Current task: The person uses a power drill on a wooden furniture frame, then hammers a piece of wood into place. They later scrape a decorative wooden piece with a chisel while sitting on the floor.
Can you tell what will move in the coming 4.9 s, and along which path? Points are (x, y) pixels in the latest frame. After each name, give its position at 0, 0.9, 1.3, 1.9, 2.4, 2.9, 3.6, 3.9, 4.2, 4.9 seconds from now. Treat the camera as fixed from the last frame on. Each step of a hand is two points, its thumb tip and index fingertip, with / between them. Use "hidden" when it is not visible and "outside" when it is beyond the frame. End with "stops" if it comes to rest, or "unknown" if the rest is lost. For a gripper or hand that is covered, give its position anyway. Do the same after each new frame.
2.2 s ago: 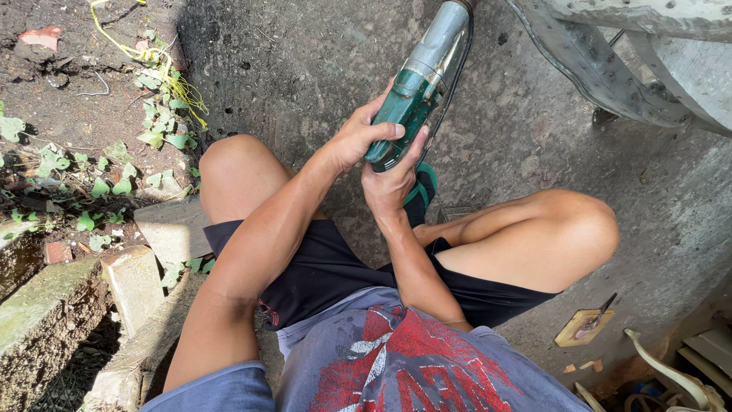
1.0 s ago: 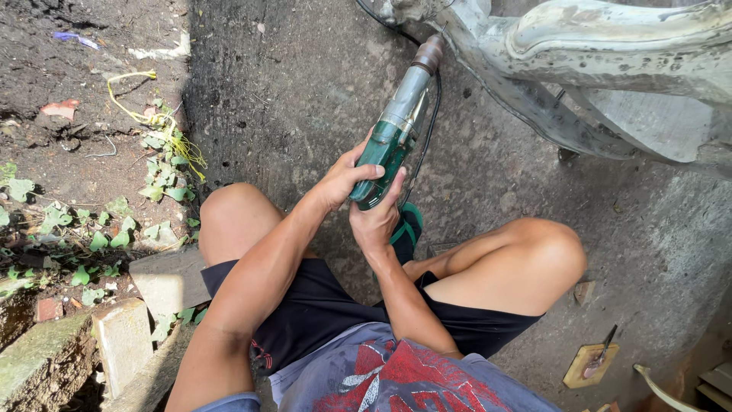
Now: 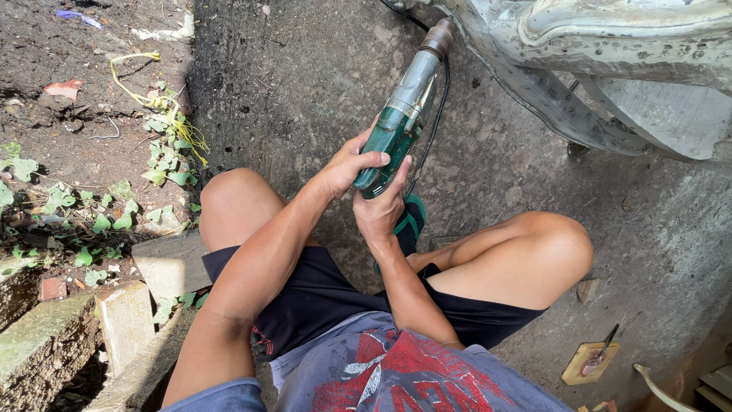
green power drill: (400, 114) (401, 111) (400, 110) (399, 110) (405, 112) (405, 110) (399, 125) (399, 131) (391, 138) (318, 158)
left hand: (386, 160)/(393, 123) (383, 156)/(389, 121) (383, 157)/(390, 122) (384, 156)/(390, 121) (389, 150)/(395, 116) (385, 149)/(397, 122) (382, 151)/(393, 145) (376, 152)/(386, 139) (368, 156)/(382, 142) (300, 130)/(349, 126)
right hand: (359, 182)/(411, 159) (356, 180)/(409, 156) (357, 179)/(409, 156) (358, 179)/(410, 155) (364, 176)/(416, 151) (364, 177)/(417, 152) (366, 186)/(416, 157) (364, 200)/(415, 168) (359, 202)/(407, 172) (321, 227)/(352, 189)

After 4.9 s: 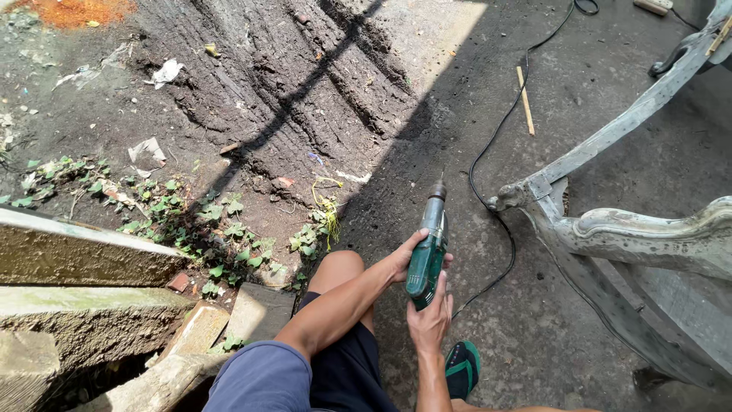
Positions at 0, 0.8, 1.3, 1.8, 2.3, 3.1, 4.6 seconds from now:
green power drill: (429, 246) (390, 245) (388, 247) (388, 249) (388, 246) (402, 247) outside
left hand: (427, 225)/(450, 243) (391, 217)/(405, 224) (392, 217)/(403, 225) (391, 221)/(398, 232) (393, 219)/(400, 229) (400, 217)/(416, 231) outside
right hand: (411, 293)/(448, 267) outside outside outside outside outside outside

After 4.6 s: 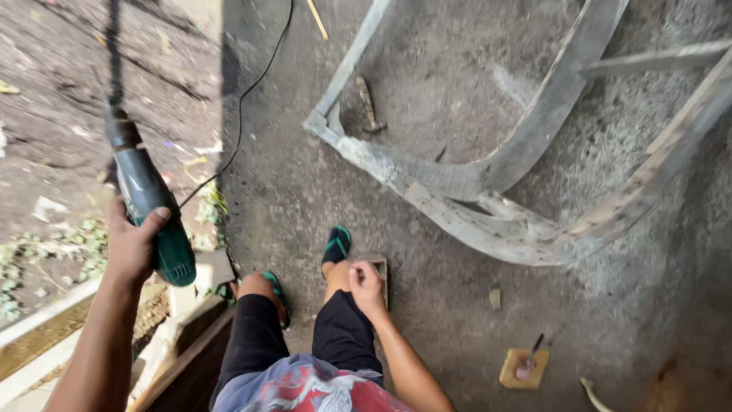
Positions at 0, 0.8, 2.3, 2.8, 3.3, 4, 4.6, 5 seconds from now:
green power drill: (146, 195) (43, 56) outside outside (456, 12) stops
wooden-handled claw hammer: (367, 103) (367, 103) (367, 103) (367, 103) (367, 103) (365, 91) (294, 104) (261, 148)
small nail: hidden hidden outside outside (404, 51) (426, 25) (342, 105) hidden
left hand: (166, 209)/(141, 192) (13, 41)/outside outside unknown
right hand: (353, 271)/(354, 268) (381, 136)/(388, 140) outside outside/(361, 0) (404, 44)/(400, 42) (377, 97)/(370, 100) (291, 79)/(286, 80) (257, 129)/(252, 131)

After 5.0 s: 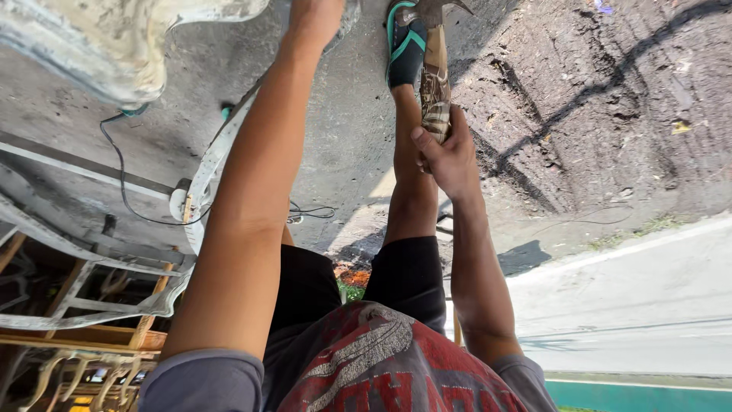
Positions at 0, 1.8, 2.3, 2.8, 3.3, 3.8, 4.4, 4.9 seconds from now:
wooden-handled claw hammer: (435, 74) (442, 11) (432, 28) (440, 18) (396, 13) (422, 25) (478, 2) (372, 22)
right hand: (414, 130)/(430, 114) (419, 19)/(426, 26) (422, 16)/(425, 21) (424, 4)/(428, 16) (382, 38)/(387, 45) (416, 38)/(429, 40) outside/(460, 2) (369, 55)/(388, 49)

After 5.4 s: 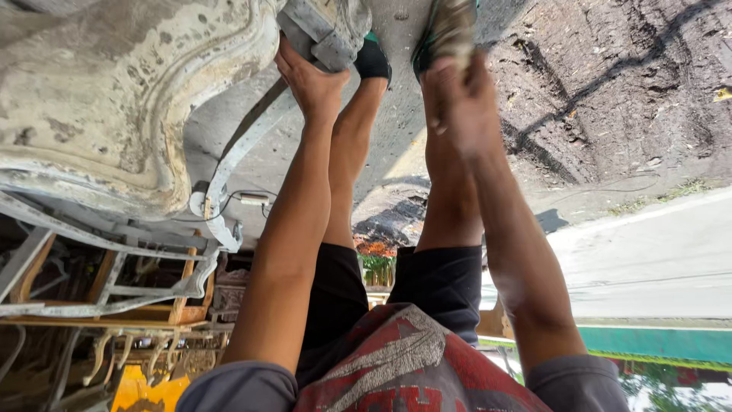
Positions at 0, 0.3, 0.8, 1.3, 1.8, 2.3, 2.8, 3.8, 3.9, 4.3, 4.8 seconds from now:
wooden-handled claw hammer: (453, 32) (401, 55) (509, 41) (526, 47) (490, 46) (363, 44) (325, 37) (383, 32) (379, 32) (419, 35) (393, 44)
left hand: (345, 61)/(283, 24) (348, 70)/(284, 38) (349, 64)/(289, 34) (351, 65)/(285, 35) (352, 61)/(293, 41) (359, 72)/(313, 54) (362, 84)/(324, 66) (361, 70)/(328, 55) (357, 65)/(315, 44) (354, 66)/(305, 42) (356, 62)/(297, 36)
right hand: (444, 50)/(467, 38) (399, 96)/(413, 88) (445, 100)/(484, 76) (500, 67)/(496, 56) (463, 68)/(491, 42) (348, 60)/(365, 41) (328, 45)/(326, 33) (369, 42)/(379, 23) (375, 53)/(389, 26) (395, 53)/(418, 43) (393, 65)/(408, 55)

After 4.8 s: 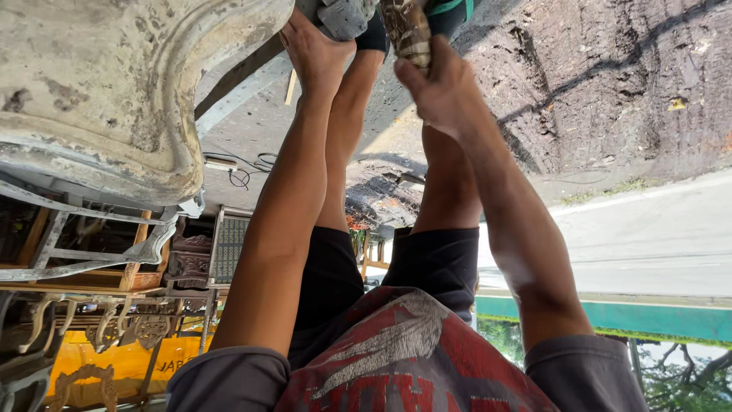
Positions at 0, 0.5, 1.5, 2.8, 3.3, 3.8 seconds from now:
wooden-handled claw hammer: (407, 29) (490, 28) (432, 35) (355, 4) (342, 10) (351, 6)
left hand: (351, 34)/outside (347, 41)/(296, 12) (346, 36)/(300, 13) unknown
right hand: (406, 51)/(420, 41) (453, 17)/(456, 32) (396, 61)/(394, 62) (333, 26)/(370, 27) (317, 29)/(359, 22) (330, 16)/(372, 2)

